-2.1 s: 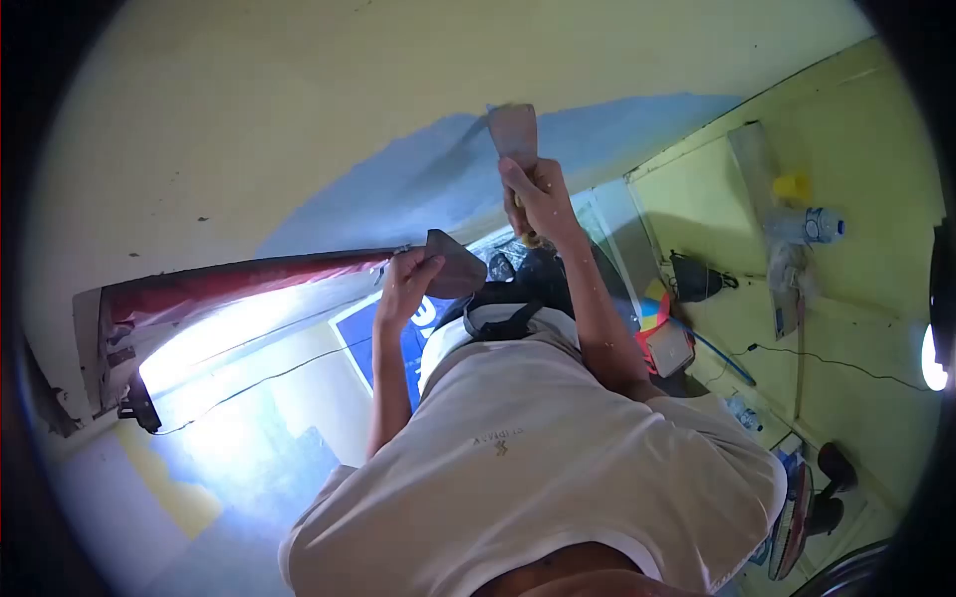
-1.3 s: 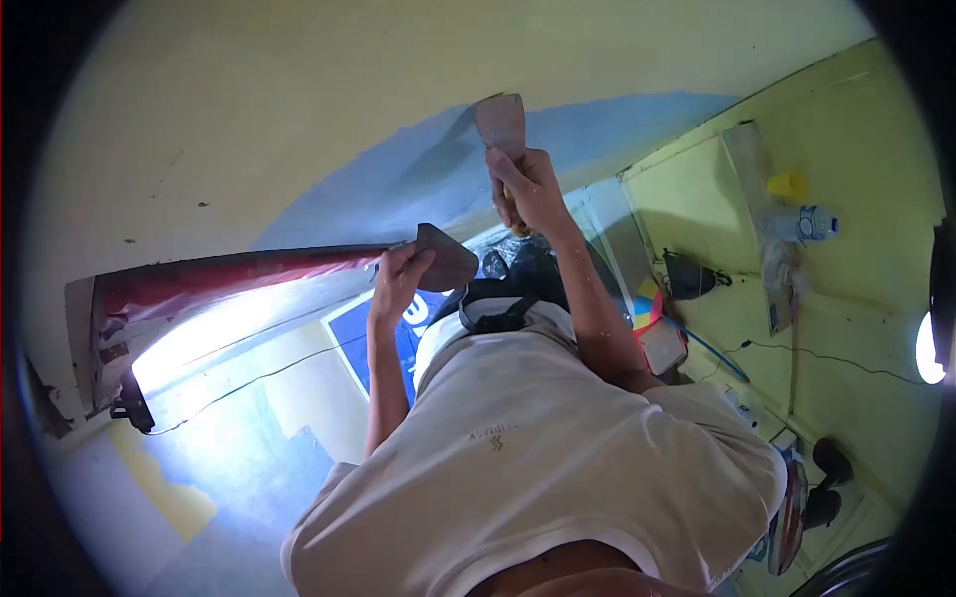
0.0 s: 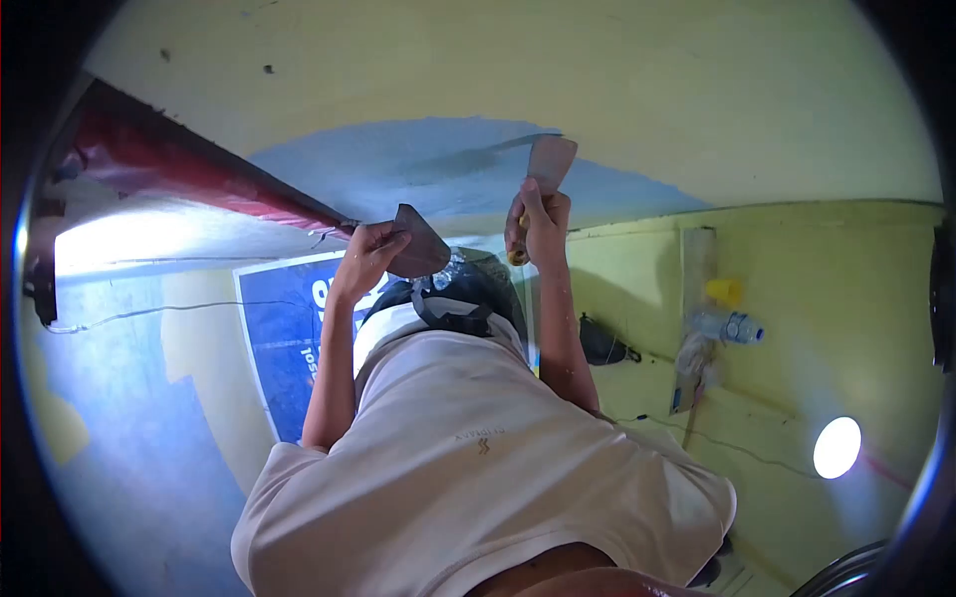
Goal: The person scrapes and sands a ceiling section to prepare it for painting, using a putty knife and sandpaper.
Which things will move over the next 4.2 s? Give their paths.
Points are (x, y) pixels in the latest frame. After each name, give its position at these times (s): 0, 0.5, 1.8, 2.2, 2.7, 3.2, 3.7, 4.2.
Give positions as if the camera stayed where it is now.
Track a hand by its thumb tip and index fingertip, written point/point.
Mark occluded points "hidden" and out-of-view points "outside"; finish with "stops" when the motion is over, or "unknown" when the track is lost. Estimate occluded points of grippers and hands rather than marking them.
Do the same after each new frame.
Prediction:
putty knife with yellow handle: (544, 182) (534, 166) (497, 164) (557, 171) (510, 172) (349, 175) (304, 186) (282, 193)
folded gray sandpaper: (420, 243) (412, 238) (411, 242) (478, 178) (409, 152) (312, 269) (316, 291) (307, 300)
left hand: (409, 236)/(411, 236) (397, 234)/(401, 230) (394, 237)/(404, 239) (447, 182)/(453, 173) (361, 160)/(376, 157) (292, 278)/(300, 271) (303, 297)/(313, 294) (292, 304)/(303, 297)
right hand: (529, 173)/(519, 213) (521, 166)/(509, 201) (476, 163)/(471, 193) (534, 174)/(534, 202) (495, 180)/(497, 208) (335, 191)/(335, 210) (290, 200)/(295, 220) (270, 207)/(278, 230)

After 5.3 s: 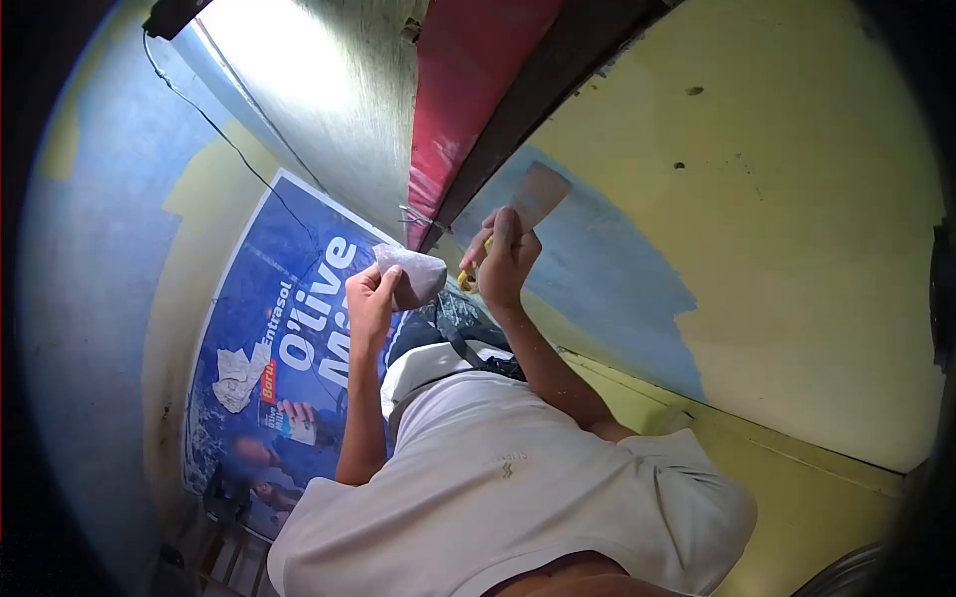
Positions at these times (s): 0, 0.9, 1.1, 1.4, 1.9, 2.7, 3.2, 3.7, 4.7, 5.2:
putty knife with yellow handle: (524, 210) (522, 198) (522, 201) (526, 209) (539, 211) (648, 331) stops
folded gray sandpaper: (412, 276) (408, 282) (408, 285) (410, 286) (426, 280) (525, 295) (530, 293) (527, 289) (520, 285) (529, 286)
left hand: (397, 268)/(408, 271) (393, 276)/(402, 277) (393, 279)/(403, 280) (394, 279)/(403, 278) (413, 270)/(422, 274) (524, 282)/(525, 276) (532, 283)/(532, 274) (532, 277)/(531, 268) (524, 272)/(525, 264) (532, 276)/(532, 265)
right hand: (506, 209)/(486, 230) (505, 201)/(485, 223) (506, 198)/(485, 222) (508, 205)/(489, 227) (522, 210)/(503, 229) (649, 334)/(628, 334) (649, 329)/(627, 331) (647, 329)/(623, 330) (657, 326)/(633, 329) (655, 328)/(633, 332)

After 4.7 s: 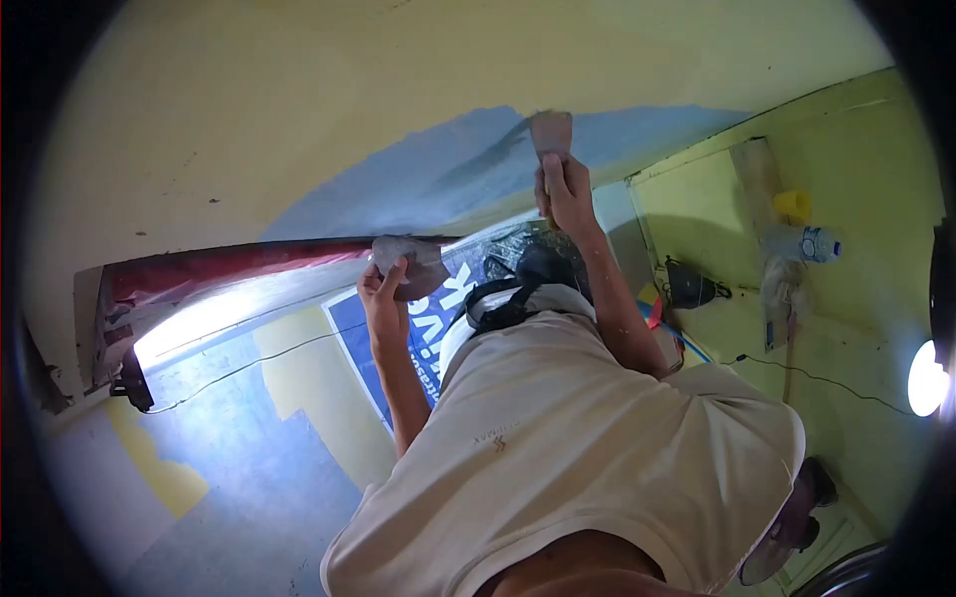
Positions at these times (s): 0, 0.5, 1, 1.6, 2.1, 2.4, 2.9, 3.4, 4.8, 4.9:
folded gray sandpaper: (409, 266) (409, 264) (407, 259) (411, 254) (409, 249) (412, 253) (424, 253) (434, 245) (450, 249) (449, 249)
left hand: (397, 259)/(397, 249) (398, 259)/(395, 248) (396, 249)/(394, 244) (400, 247)/(398, 241) (401, 244)/(401, 237) (403, 249)/(401, 243) (416, 249)/(419, 241) (423, 238)/(424, 231) (441, 247)/(442, 241) (444, 246)/(446, 239)

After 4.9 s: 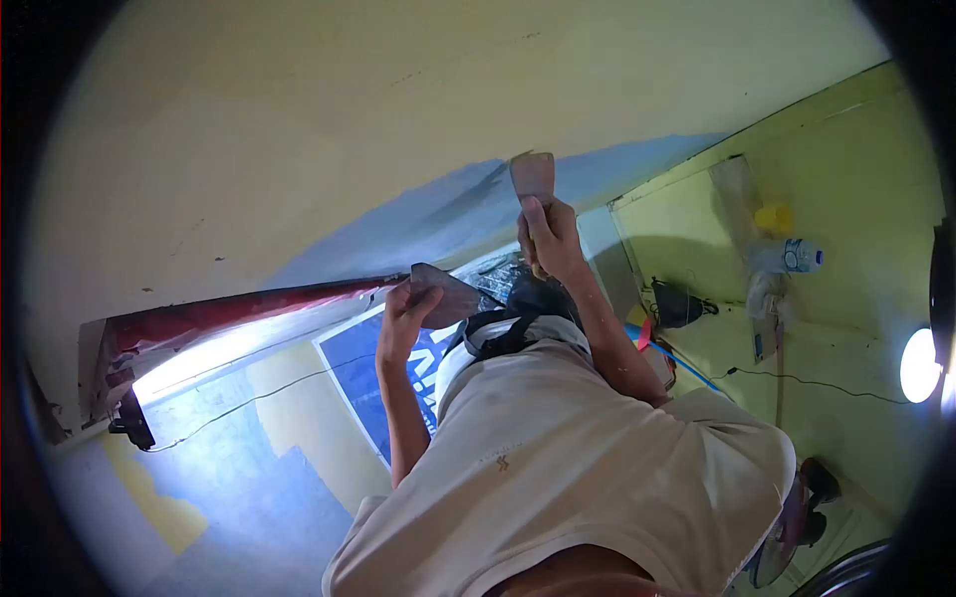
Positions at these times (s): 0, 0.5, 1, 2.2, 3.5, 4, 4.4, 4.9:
putty knife with yellow handle: (535, 196) (534, 192) (532, 190) (533, 192) (558, 191) (544, 187) stops
folded gray sandpaper: (444, 294) (436, 300) (422, 296) (421, 305) (448, 301) (474, 291) (465, 291) (450, 293)
left hand: (439, 292)/(441, 285) (429, 298)/(428, 290) (414, 295)/(413, 287) (413, 298)/(412, 290) (441, 298)/(439, 288) (471, 290)/(467, 283) (456, 287)/(454, 279) (441, 288)/(440, 280)
right hand: (534, 203)/(531, 228) (532, 201)/(525, 223) (528, 191)/(520, 215) (524, 194)/(524, 213) (548, 192)/(546, 211) (537, 193)/(536, 210) (533, 194)/(530, 219) (536, 196)/(531, 224)

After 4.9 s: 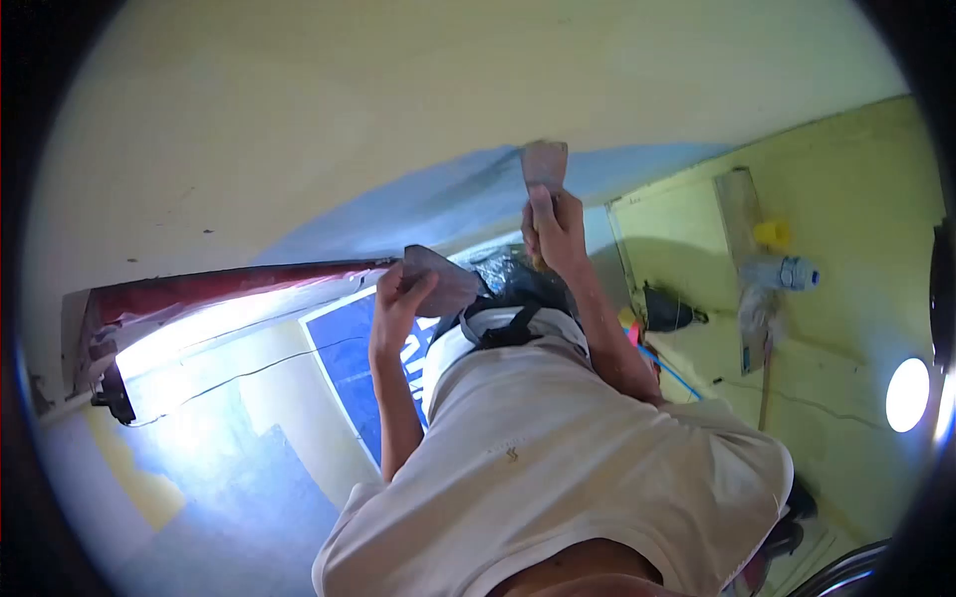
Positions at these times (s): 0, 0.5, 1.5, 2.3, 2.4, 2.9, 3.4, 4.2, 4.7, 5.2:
putty knife with yellow handle: (544, 187) (543, 184) (542, 183) (540, 194) (534, 186) (520, 193) (471, 206) (465, 225) (636, 245) (595, 235)
folded gray sandpaper: (442, 282) (434, 286) (421, 296) (421, 297) (423, 297) (420, 299) (435, 289) (454, 273) (427, 243) (483, 189)
left hand: (433, 276)/(432, 268) (429, 278)/(430, 270) (418, 287)/(419, 278) (417, 287)/(418, 278) (420, 288)/(420, 282) (414, 291)/(415, 284) (429, 277)/(432, 275) (449, 251)/(467, 247) (413, 240)/(424, 225) (447, 199)/(475, 182)
right hand: (539, 189)/(531, 217) (534, 184)/(528, 216) (537, 187)/(527, 220) (535, 189)/(527, 218) (532, 191)/(523, 222) (517, 196)/(510, 228) (466, 213)/(467, 242) (462, 232)/(467, 254) (635, 247)/(625, 248) (592, 240)/(585, 240)

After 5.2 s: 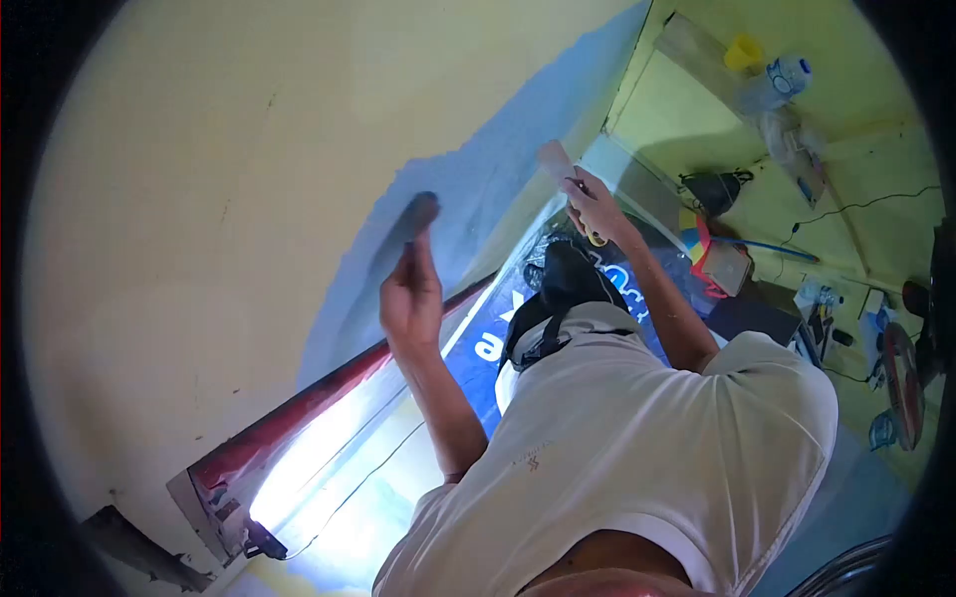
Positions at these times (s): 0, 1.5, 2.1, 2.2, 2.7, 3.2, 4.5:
putty knife with yellow handle: (566, 178) (522, 136) (516, 138) (522, 141) (519, 146) (511, 144) (498, 148)
folded gray sandpaper: (420, 219) (445, 317) (445, 320) (443, 320) (443, 319) (450, 311) (457, 305)
left hand: (396, 250)/(411, 218) (422, 320)/(429, 312) (424, 326)/(431, 319) (422, 325)/(429, 317) (423, 323)/(428, 316) (427, 316)/(432, 307) (438, 310)/(444, 301)
right hand: (565, 184)/(562, 189) (522, 131)/(521, 157) (517, 135)/(518, 159) (521, 140)/(523, 164) (519, 145)/(519, 168) (512, 141)/(515, 168) (506, 145)/(508, 170)

